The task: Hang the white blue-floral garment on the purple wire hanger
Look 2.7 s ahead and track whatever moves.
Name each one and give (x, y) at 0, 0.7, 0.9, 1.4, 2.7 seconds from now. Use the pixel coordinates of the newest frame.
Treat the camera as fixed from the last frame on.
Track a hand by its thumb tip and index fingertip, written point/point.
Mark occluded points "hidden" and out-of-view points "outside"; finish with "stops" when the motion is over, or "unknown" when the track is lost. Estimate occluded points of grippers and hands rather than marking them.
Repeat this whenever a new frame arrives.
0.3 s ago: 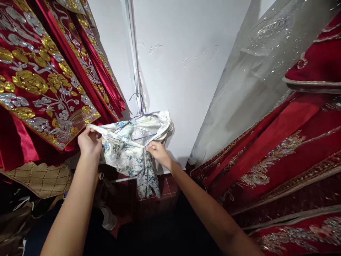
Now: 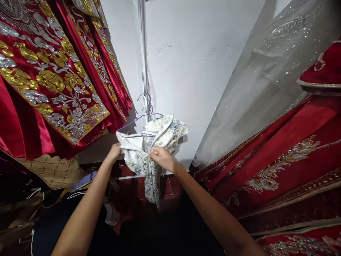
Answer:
white blue-floral garment: (151, 151) (168, 169) (164, 165) (149, 170) (159, 159)
purple wire hanger: (145, 119) (134, 126) (139, 125) (151, 121) (151, 121)
left hand: (127, 143)/(125, 144) (159, 152)/(161, 158) (157, 156)/(153, 160) (121, 156)/(115, 159) (119, 131)/(122, 130)
right hand: (149, 154)/(153, 158) (162, 156)/(162, 152) (162, 135)/(159, 132) (162, 139)/(164, 142) (188, 123)/(182, 128)

